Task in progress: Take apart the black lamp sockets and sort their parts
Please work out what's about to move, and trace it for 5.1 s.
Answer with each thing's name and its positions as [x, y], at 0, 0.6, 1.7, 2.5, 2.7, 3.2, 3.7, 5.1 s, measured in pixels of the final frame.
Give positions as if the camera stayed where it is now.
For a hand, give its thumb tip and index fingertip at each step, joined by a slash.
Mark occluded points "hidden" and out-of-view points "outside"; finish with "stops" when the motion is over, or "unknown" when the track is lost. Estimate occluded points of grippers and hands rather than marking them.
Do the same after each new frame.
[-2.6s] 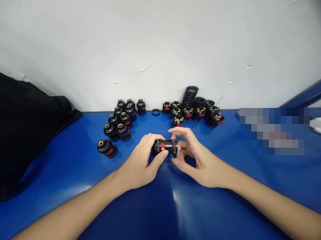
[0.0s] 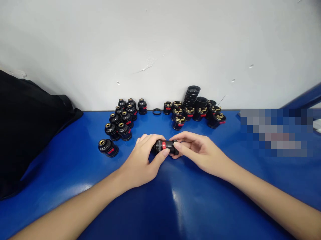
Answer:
black threaded socket ring: [176, 147] [174, 145] [176, 145] [176, 145] [175, 146] [176, 147] [181, 134] [156, 110]
left hand: [167, 149]/[167, 145] [165, 145]/[165, 144] [166, 147]/[167, 144] [165, 145]/[164, 147] [165, 145]/[164, 146] [165, 144]/[163, 148] [161, 140]/[160, 148] [164, 144]/[161, 148]
right hand: [173, 146]/[169, 141] [173, 155]/[170, 137] [170, 153]/[167, 138] [174, 152]/[171, 141] [172, 154]/[170, 136] [174, 157]/[173, 142] [180, 143]/[177, 129] [157, 111]/[158, 109]

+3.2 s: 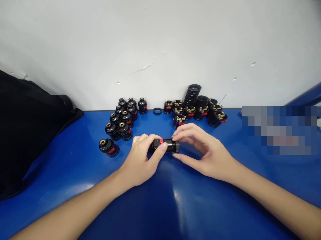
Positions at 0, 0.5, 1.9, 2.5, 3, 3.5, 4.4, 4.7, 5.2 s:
black lamp socket body with red switch: [168, 145] [165, 142] [168, 145] [168, 143] [170, 146] [170, 149] [173, 148] [173, 149] [181, 138]
black threaded socket ring: [177, 147] [182, 133] [156, 109] stops
left hand: [166, 143]/[164, 148] [162, 139]/[161, 147] [165, 144]/[162, 147] [167, 147]/[160, 138] [161, 142]/[160, 141] [157, 137]/[158, 147] [166, 145]/[163, 144] [159, 136]/[157, 144] [157, 133]/[156, 136]
right hand: [175, 157]/[173, 142] [181, 142]/[178, 128] [157, 111]/[159, 109] [165, 140]/[170, 152] [169, 147]/[165, 148] [168, 156]/[164, 147] [168, 144]/[170, 146] [177, 150]/[182, 159] [181, 143]/[174, 133]

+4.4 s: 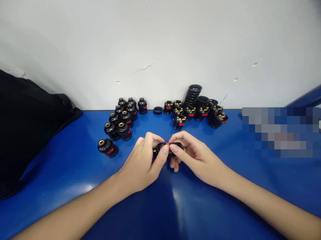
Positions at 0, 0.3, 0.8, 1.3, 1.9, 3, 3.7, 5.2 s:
black lamp socket body with red switch: [173, 149] [173, 150] [181, 139] [199, 128] [207, 122] stops
black domed socket cap: [158, 149] [156, 150] [150, 141] [152, 140] [160, 141] [197, 76] [194, 84] [196, 83]
left hand: [166, 146]/[163, 145] [159, 136]/[157, 145] [157, 133]/[155, 136] [158, 136]/[156, 134] [165, 145]/[159, 128] [163, 148]/[162, 129] [163, 149]/[162, 130] [156, 145]/[144, 122]
right hand: [168, 145]/[171, 147] [177, 151]/[183, 160] [181, 144]/[174, 133] [201, 129]/[196, 126] [210, 123]/[204, 116] [203, 83]/[199, 85] [201, 88]/[196, 90] [151, 108]/[140, 106]

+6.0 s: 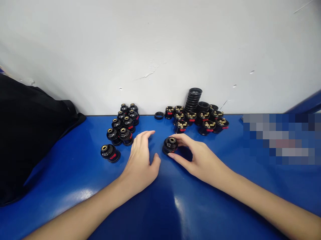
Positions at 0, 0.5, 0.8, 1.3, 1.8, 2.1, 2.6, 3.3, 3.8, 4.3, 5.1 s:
black threaded socket ring: [167, 151] [177, 150] [178, 152] [179, 152] [178, 151] [178, 151] [177, 150] [177, 151] [178, 150] [176, 150] [176, 148]
black domed socket cap: [171, 143] [160, 152] [162, 151] [161, 150] [160, 150] [160, 149] [159, 149] stops
left hand: [155, 153]/[156, 132] [169, 158]/[169, 140] [170, 156]/[170, 152] [169, 156]/[170, 149] [168, 155]/[169, 148] [168, 155]/[169, 148] [167, 155]/[169, 147] [167, 154]/[168, 147] [167, 154]/[168, 147] [165, 151]/[166, 149] [166, 151]/[167, 147]
right hand: [170, 152]/[168, 140] [172, 153]/[168, 144] [171, 154]/[171, 153] [174, 149]/[170, 149] [173, 158]/[170, 139] [175, 157]/[170, 139] [175, 159]/[169, 143] [174, 163]/[169, 142] [174, 158]/[172, 145] [174, 161]/[172, 143] [173, 154]/[169, 143]

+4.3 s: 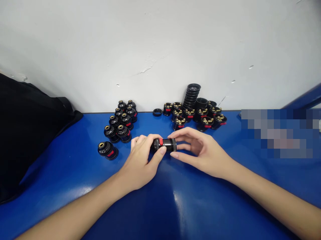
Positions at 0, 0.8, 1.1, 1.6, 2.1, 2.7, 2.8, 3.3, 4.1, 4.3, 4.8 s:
black threaded socket ring: [174, 145] [174, 143] [174, 144] [176, 148] [177, 145] [175, 149] [177, 148] [176, 145] [161, 107] [157, 109] [156, 109]
left hand: [163, 146]/[164, 145] [164, 147]/[165, 143] [162, 145]/[164, 144] [163, 144]/[164, 147] [164, 146]/[164, 144] [162, 143]/[161, 155] [164, 146]/[164, 147] stops
right hand: [172, 156]/[170, 138] [171, 149]/[167, 139] [171, 157]/[167, 136] [177, 152]/[169, 145] [175, 155]/[170, 140] [181, 154]/[168, 149] [175, 162]/[168, 142] [181, 150]/[170, 145] [160, 112]/[161, 112] [157, 111]/[159, 110] [158, 109]/[158, 111]

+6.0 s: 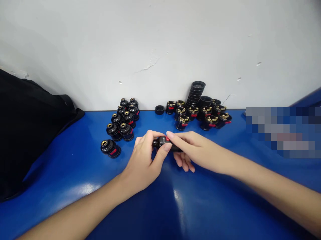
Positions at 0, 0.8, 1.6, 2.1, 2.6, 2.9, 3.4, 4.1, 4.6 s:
black lamp socket body with red switch: [172, 143] [174, 144] [175, 147] [177, 145] [177, 144] [179, 144] [196, 134] [198, 130] hidden
left hand: [169, 143]/[166, 142] [168, 141]/[164, 143] [170, 143]/[166, 142] [172, 146]/[168, 141] [165, 138]/[165, 138] [167, 141]/[164, 136] [167, 142]/[162, 129] [167, 141]/[163, 127] [168, 143]/[165, 129]
right hand: [162, 135]/[171, 154] [171, 144]/[172, 141] [172, 154]/[167, 139] [178, 151]/[172, 141] [175, 152]/[176, 141] [181, 148]/[172, 138] [191, 137]/[198, 134] [194, 149]/[186, 135] [197, 134]/[190, 120]

